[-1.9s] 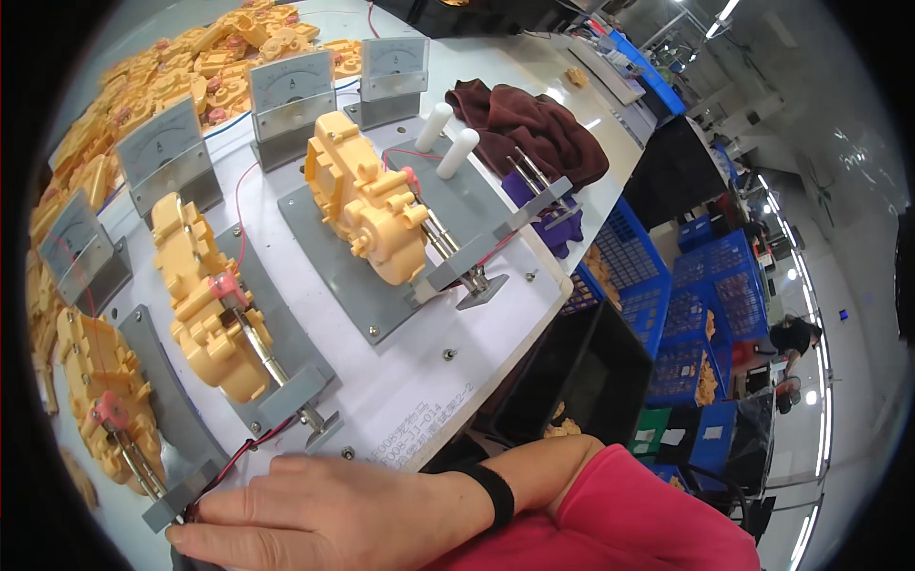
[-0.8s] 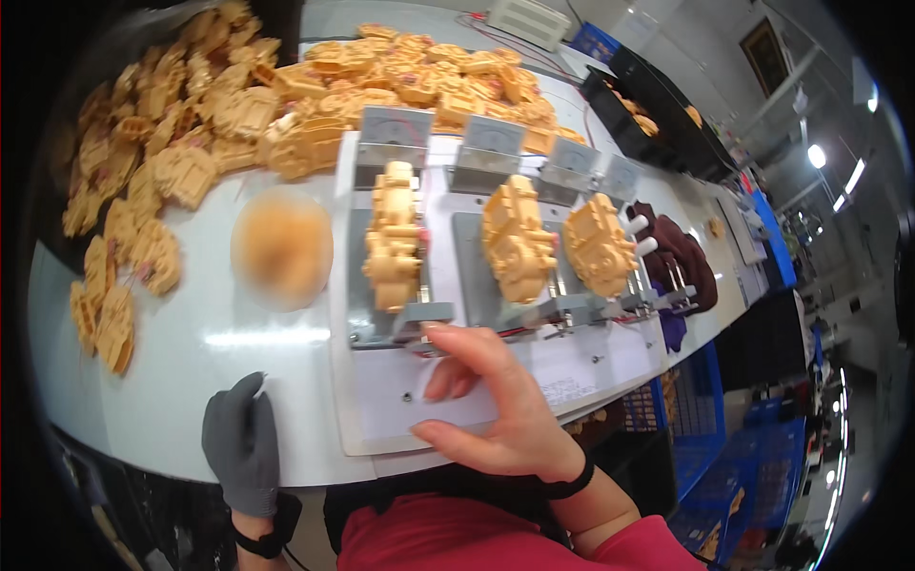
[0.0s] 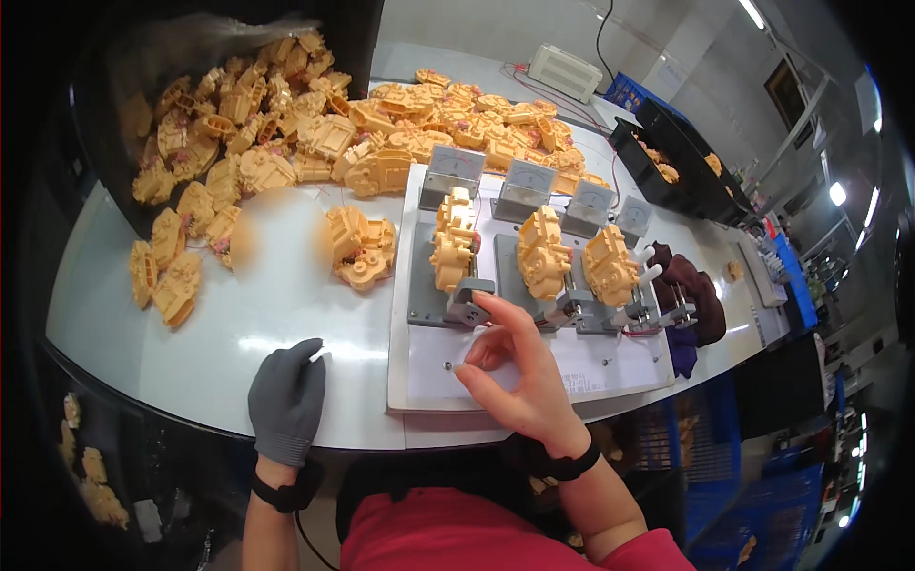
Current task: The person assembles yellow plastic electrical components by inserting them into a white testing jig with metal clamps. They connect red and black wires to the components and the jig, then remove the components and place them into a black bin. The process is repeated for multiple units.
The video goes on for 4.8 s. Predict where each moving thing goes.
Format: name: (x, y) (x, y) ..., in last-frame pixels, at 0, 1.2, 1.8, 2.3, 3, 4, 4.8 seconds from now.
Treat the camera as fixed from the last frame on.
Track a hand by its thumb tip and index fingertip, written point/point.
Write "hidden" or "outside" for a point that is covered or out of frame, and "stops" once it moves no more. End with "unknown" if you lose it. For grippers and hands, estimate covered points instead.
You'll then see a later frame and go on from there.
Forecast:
metal sliding probe clamp: (470, 305) (449, 293) (449, 293) (449, 293) (457, 299) (469, 305) (469, 305)
left hand: (313, 365)/(313, 343) (451, 234)/(428, 189) (438, 236)/(425, 195) (438, 237)/(428, 198) (440, 246)/(431, 203) (464, 237)/(434, 197) (449, 246)/(429, 203)
right hand: (459, 376)/(471, 304) (435, 354)/(445, 347) (439, 362)/(449, 356) (439, 359)/(446, 353) (445, 342)/(453, 301) (449, 330)/(487, 276) (444, 355)/(452, 352)

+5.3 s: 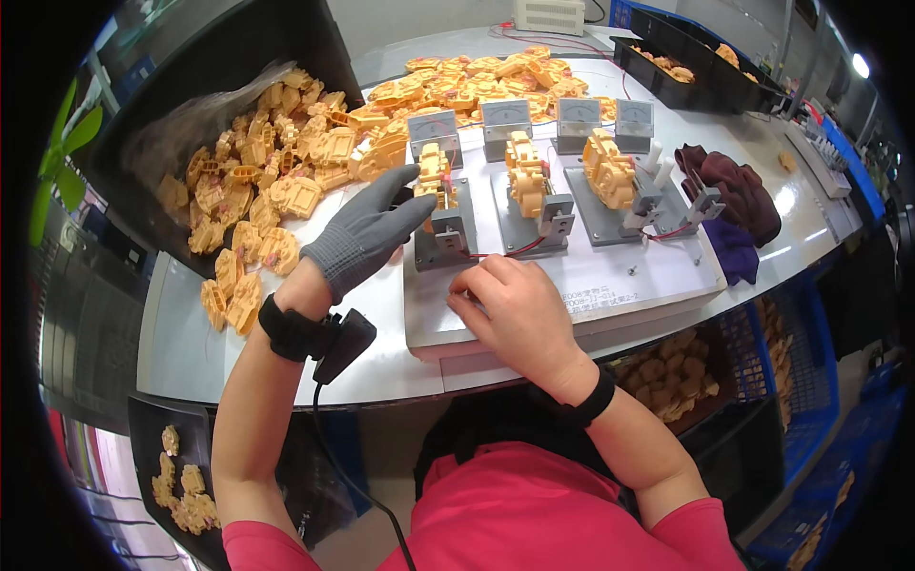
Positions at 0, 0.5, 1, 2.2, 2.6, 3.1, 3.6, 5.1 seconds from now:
yellow plastic gearbox: (433, 183) (433, 183) (433, 183) (454, 160) (451, 159) (446, 160) (444, 156) hidden
left hand: (434, 198)/(418, 176) (412, 195)/(403, 173) (415, 195)/(405, 171) (475, 176)/(457, 174) (475, 178)/(458, 171) (475, 176)/(456, 174) (478, 168)/(459, 169) (477, 144)/(430, 118)
right hand: (459, 299)/(467, 294) (450, 298)/(461, 295) (452, 300)/(462, 295) (492, 289)/(491, 282) (492, 287)/(490, 284) (492, 287)/(491, 284) (484, 285)/(486, 284) (486, 259)/(486, 225)

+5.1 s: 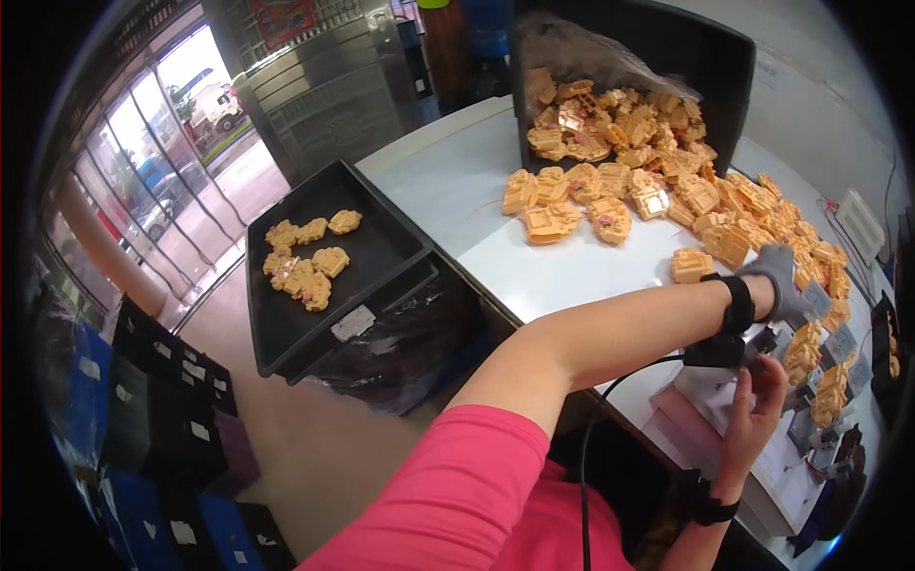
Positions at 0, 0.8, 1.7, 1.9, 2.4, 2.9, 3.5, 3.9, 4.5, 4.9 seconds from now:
left hand: (795, 303)/(780, 253) (671, 387)/(709, 345) (605, 338)/(621, 318) (602, 338)/(619, 317) (586, 322)/(595, 303) (606, 325)/(607, 305) (589, 318)/(597, 298) (579, 276)/(584, 259) (598, 292)/(603, 275) (599, 294)/(606, 277)
right hand: (741, 376)/(760, 356) outside (748, 443)/(753, 441) (745, 444)/(751, 442) (743, 435)/(751, 429) (741, 435)/(748, 434) (743, 439)/(751, 432) stops

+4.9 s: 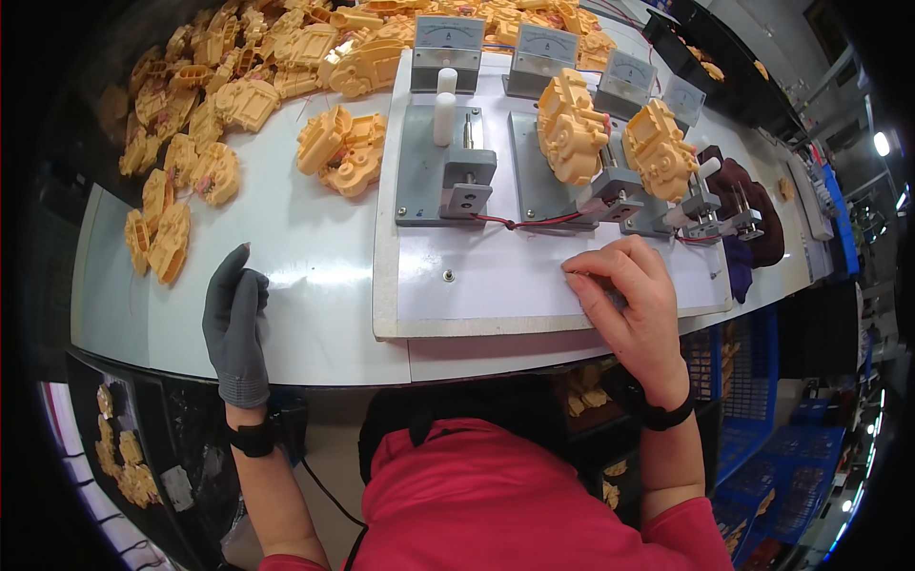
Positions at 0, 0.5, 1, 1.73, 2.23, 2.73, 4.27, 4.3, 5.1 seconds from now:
yellow plastic gearbox: (572, 127) (572, 127) (572, 127) (572, 127) (572, 127) (572, 127) (572, 127) (572, 127) (549, 139)
metal sliding probe clamp: (620, 197) (620, 197) (620, 197) (620, 197) (620, 197) (620, 197) (620, 197) (620, 197) (588, 197)
left hand: (248, 280)/(246, 248) (246, 282)/(244, 249) (230, 283)/(229, 257) (228, 282)/(224, 254) (238, 265)/(237, 240) (234, 266)/(236, 242) (251, 279)/(250, 247) (250, 277)/(249, 245) (516, 141)/(593, 107)
right hand: (575, 281)/(577, 270) (572, 285)/(579, 277) (557, 286)/(566, 275) (555, 286)/(564, 277) (542, 276)/(561, 274) (540, 274)/(555, 274) (565, 285)/(574, 276) (565, 284)/(575, 276) (559, 243)/(594, 178)

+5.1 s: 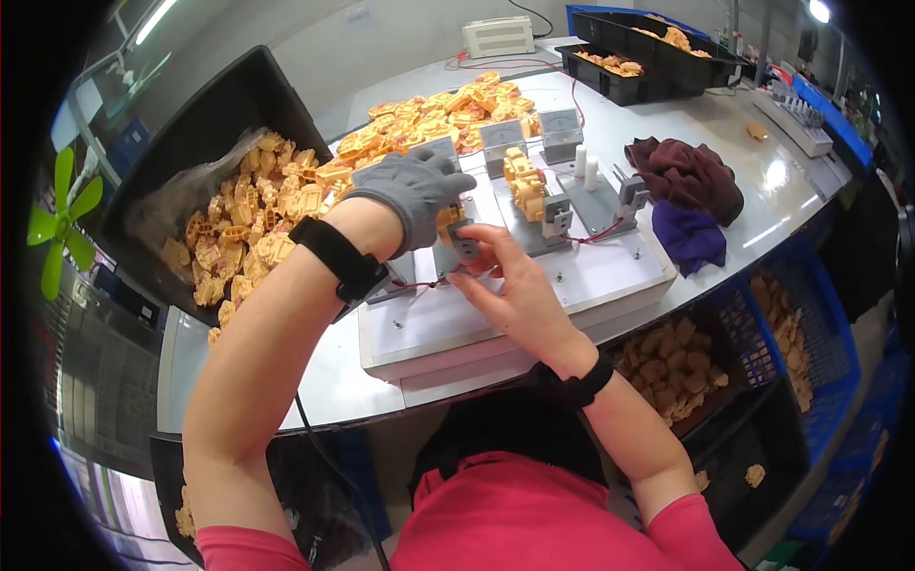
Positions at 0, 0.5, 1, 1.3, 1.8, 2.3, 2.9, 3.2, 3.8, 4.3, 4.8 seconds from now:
yellow plastic gearbox: (448, 218) (447, 209) (450, 206) (450, 206) (450, 206) (450, 206) (453, 214) (456, 221) (481, 270) (734, 363) hidden
left hand: (427, 229)/(473, 181) (415, 226)/(468, 172) (392, 229)/(437, 167) (393, 229)/(435, 170) (400, 224)/(445, 167) (407, 223)/(454, 170) (426, 230)/(467, 179) (447, 229)/(469, 203) (449, 307)/(483, 239) (442, 376)/(463, 309) (306, 365)/(294, 340)
right hand: (458, 282)/(467, 232) (470, 277)/(483, 234) (480, 302)/(482, 295) (487, 302)/(491, 297) (485, 298)/(491, 293) (485, 299)/(490, 294) (481, 285)/(495, 250) (460, 278)/(473, 242) (474, 316)/(528, 229) (750, 356)/(743, 351) (756, 292)/(749, 283)

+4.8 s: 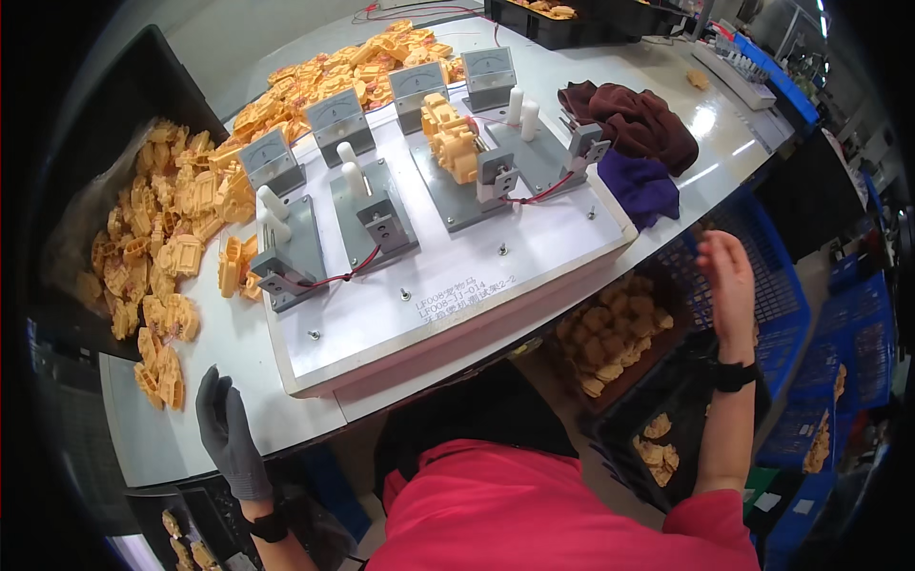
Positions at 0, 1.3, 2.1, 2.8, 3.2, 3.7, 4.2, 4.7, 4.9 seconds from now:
left hand: (230, 395)/(211, 368) (255, 398)/(245, 379) (253, 397)/(244, 380) (251, 397)/(241, 379) (243, 397)/(232, 383) stops
right hand: (714, 245)/(705, 236) (528, 252)/(525, 240) (528, 256)/(527, 245) (524, 256)/(524, 246) (510, 258)/(514, 247) (522, 265)/(521, 249) (534, 253)/(531, 241) stops

